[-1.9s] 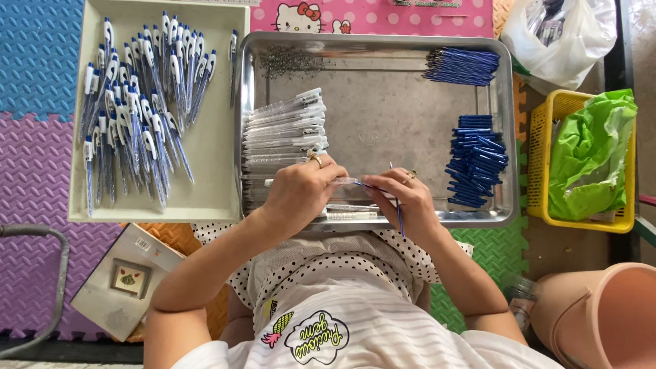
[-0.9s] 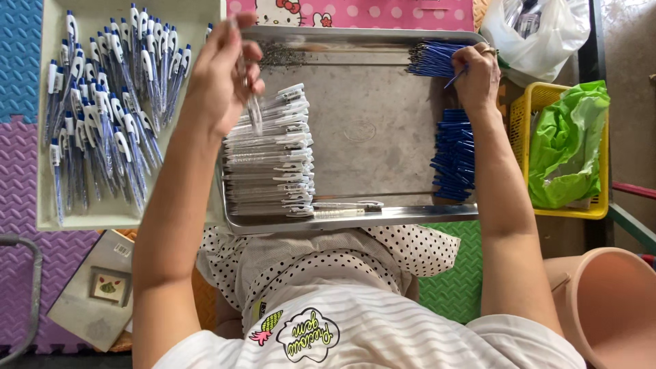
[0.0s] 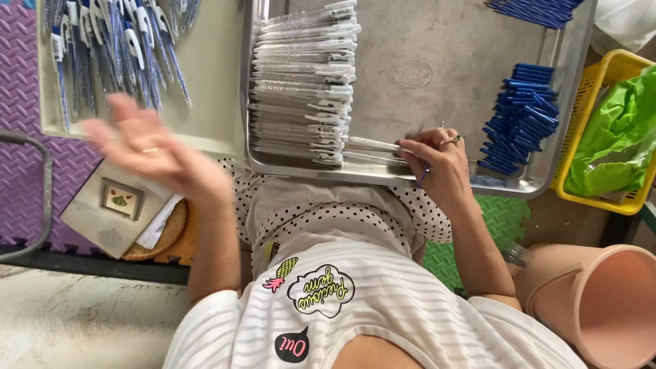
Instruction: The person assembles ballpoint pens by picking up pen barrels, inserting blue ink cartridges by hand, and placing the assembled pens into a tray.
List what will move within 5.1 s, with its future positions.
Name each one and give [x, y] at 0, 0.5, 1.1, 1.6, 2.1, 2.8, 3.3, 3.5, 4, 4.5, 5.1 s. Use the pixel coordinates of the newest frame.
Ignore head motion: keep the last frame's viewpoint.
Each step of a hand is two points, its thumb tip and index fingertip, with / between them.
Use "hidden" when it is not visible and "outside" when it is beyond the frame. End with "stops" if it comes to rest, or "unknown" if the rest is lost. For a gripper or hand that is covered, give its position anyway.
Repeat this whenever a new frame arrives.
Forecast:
blue ink refill: [427, 167] [395, 169] [429, 175] [458, 141] [437, 150] [434, 250] [421, 256] [425, 258] [413, 264] [398, 248] [443, 196]
clear pen with white clip: [384, 147] [368, 155] [380, 159] stops
clear pen with white clip: hidden hidden [168, 51] [201, 94] [365, 195] [352, 185] [350, 189] [350, 187] [344, 186] [345, 169] [339, 135]
blue pen plunger: hidden hidden hidden hidden [392, 167] [338, 163] [338, 170] [338, 170] [328, 172] [335, 146] [364, 102]
left hand: [141, 140]/[81, 129] [153, 104]/[118, 78] [198, 89]/[185, 75] [224, 145]/[198, 111] [359, 213]/[373, 184] [361, 207]/[359, 177] [361, 204]/[359, 177] [362, 204]/[360, 179] [357, 197]/[352, 176] [353, 187]/[350, 167] [334, 142]/[339, 119]
right hand: [403, 153]/[401, 145] [386, 149]/[374, 135] [407, 154]/[384, 157] [430, 146]/[432, 142] [395, 191]/[391, 186] [369, 205]/[380, 219] [363, 202]/[369, 214] [363, 202]/[369, 213] [358, 204]/[359, 214] [352, 192]/[353, 198] [380, 158]/[387, 169]

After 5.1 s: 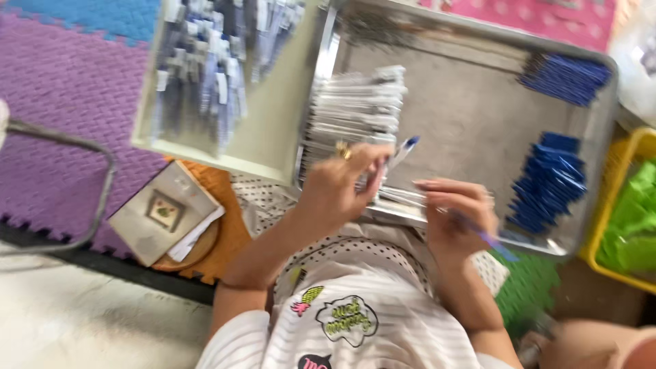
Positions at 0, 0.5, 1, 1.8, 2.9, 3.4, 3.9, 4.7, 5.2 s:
blue ink refill: [477, 231] [460, 195] [299, 195] [413, 59] [320, 110] [354, 92] [387, 75] [563, 210] [584, 236]
clear pen with white clip: [387, 166] [310, 82] [299, 86] [415, 139] [360, 154] [381, 129] [383, 158] [430, 194] [439, 203]
blue pen plunger: [412, 141] [356, 63] [332, 68] [468, 145] [408, 154] [433, 129] [422, 151] [469, 186] [481, 197]
left hand: [381, 172]/[389, 153] [316, 80]/[316, 73] [299, 91]/[295, 80] [420, 133]/[439, 99] [357, 147]/[378, 111] [374, 117]/[378, 99] [390, 164]/[394, 142] [416, 204]/[429, 194] [421, 210]/[443, 206]
right hand: [421, 191]/[425, 201] [423, 204]/[403, 201] [306, 191]/[314, 193] [439, 41]/outside [348, 90]/[320, 54] [353, 109]/[340, 81] [404, 76]/[398, 92] [484, 175]/[494, 171] [501, 193]/[506, 203]

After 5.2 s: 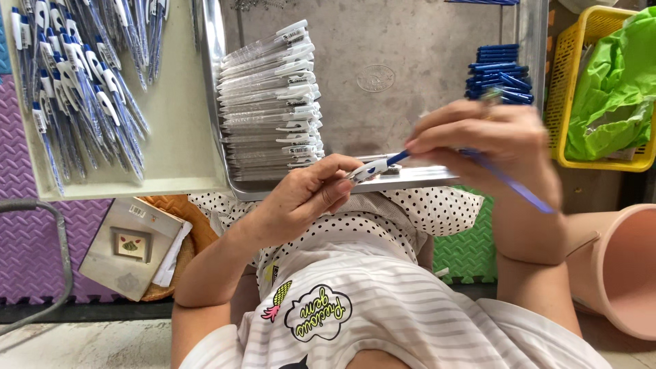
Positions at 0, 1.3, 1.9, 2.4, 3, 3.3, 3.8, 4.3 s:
blue ink refill: [500, 176] [517, 171] [414, 145] [415, 147] [412, 130] [421, 126] [423, 125] [454, 96]
clear pen with white clip: [357, 176] [343, 174] [329, 134] [271, 109] [152, 112] [182, 173] [202, 168] [195, 43]
blue ink refill: hidden hidden hidden [359, 129] hidden hidden hidden [429, 61]
blue pen plunger: [398, 157] [507, 111] hidden hidden hidden hidden hidden hidden
left hand: [346, 186]/[369, 173] [342, 185]/[357, 167] [331, 147]/[330, 126] [256, 100]/[268, 96] [155, 98]/[159, 92] [206, 168]/[202, 162] [209, 144]/[220, 154] [232, 23]/[243, 36]
right hand: [410, 150]/[417, 159] [520, 130]/[503, 109] [378, 120]/[369, 116] [380, 131]/[377, 126] [396, 120]/[394, 114] [406, 116]/[406, 113] [409, 115]/[409, 112] [450, 67]/[447, 63]

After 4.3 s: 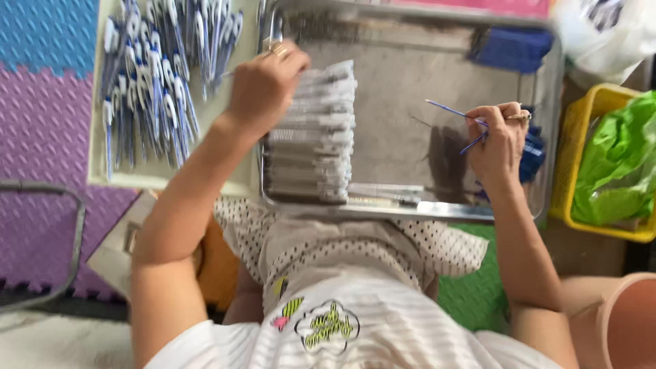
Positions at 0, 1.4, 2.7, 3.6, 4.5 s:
blue ink refill: [474, 144] [440, 173] [479, 170] [379, 157] [416, 253]
clear pen with white clip: [261, 70] [396, 147] [384, 185] stops
clear pen with white clip: hidden hidden [213, 121] [301, 173] [347, 212]
blue pen plunger: hidden hidden [193, 75] [282, 129] [335, 186]
left hand: [294, 59]/[301, 70] [244, 161]/[159, 133] [226, 153]/[202, 112] [316, 210]/[291, 153] [361, 242]/[341, 188]
right hand: [473, 119]/[470, 115] [411, 155]/[408, 145] [455, 166]/[463, 164] [409, 130]/[401, 141] [356, 224]/[369, 231]

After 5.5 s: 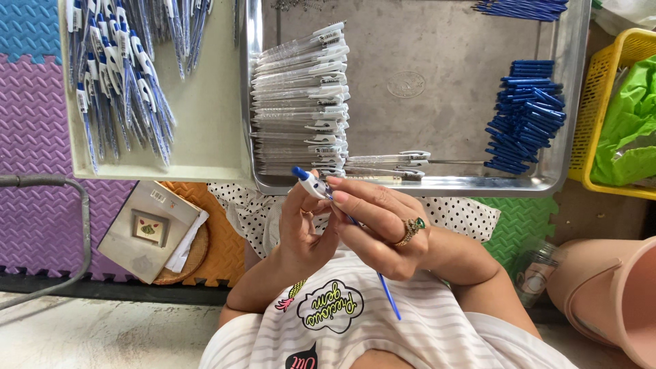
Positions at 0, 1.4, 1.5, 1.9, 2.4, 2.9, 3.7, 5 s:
blue ink refill: [380, 275] [447, 135] [448, 138] [630, 96] [558, 156] [423, 165] [428, 162] [511, 94]
clear pen with white clip: [322, 193] [369, 216] [367, 221] [348, 225] [353, 211] [360, 203] [300, 120] outside
blue ink refill: hidden hidden hidden hidden hidden hidden [377, 143] [483, 71]
blue pen plunger: [299, 173] [389, 156] [391, 161] [551, 81] [542, 126] hidden hidden hidden
left hand: [341, 211]/[309, 175] [358, 249]/[380, 193] [355, 251]/[381, 197] [338, 250]/[358, 195] [345, 235]/[362, 182] [350, 232]/[367, 169] [292, 110]/[310, 100] [383, 7]/[354, 7]
right hand: [334, 207]/[339, 228] [390, 148]/[385, 135] [394, 155]/[389, 143] [567, 84]/[585, 71] [546, 129]/[555, 124] [385, 172]/[383, 158] [396, 151]/[392, 143] [492, 69]/[499, 64]

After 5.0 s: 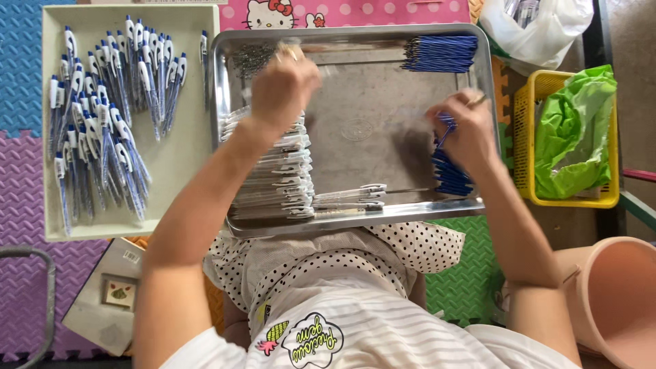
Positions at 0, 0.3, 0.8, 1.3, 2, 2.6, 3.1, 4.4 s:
blue ink refill: [446, 133] [467, 62] [424, 98] [390, 182] [385, 183] [420, 191] [357, 256] [406, 190]
clear pen with white clip: [292, 70] [281, 46] [288, 121] [351, 176] [343, 181] [337, 193] stops
clear pen with white clip: hidden hidden hidden hidden [173, 83] [251, 204] [284, 215] [302, 217]
blue ink refill: [420, 117] [440, 42] hidden hidden hidden hidden hidden hidden
left hand: [332, 76]/[309, 77] [297, 62]/[296, 48] [288, 110]/[282, 104] [100, 179]/[62, 162] [183, 97]/[178, 79] [261, 223]/[237, 188] [299, 228]/[284, 188] [308, 237]/[299, 194]
right hand: [427, 115]/[431, 111] [459, 44]/[461, 39] [396, 77]/[387, 80] [366, 178]/[359, 169] [363, 178]/[358, 166] [390, 201]/[394, 193] [296, 231]/[310, 242] [383, 176]/[357, 166]

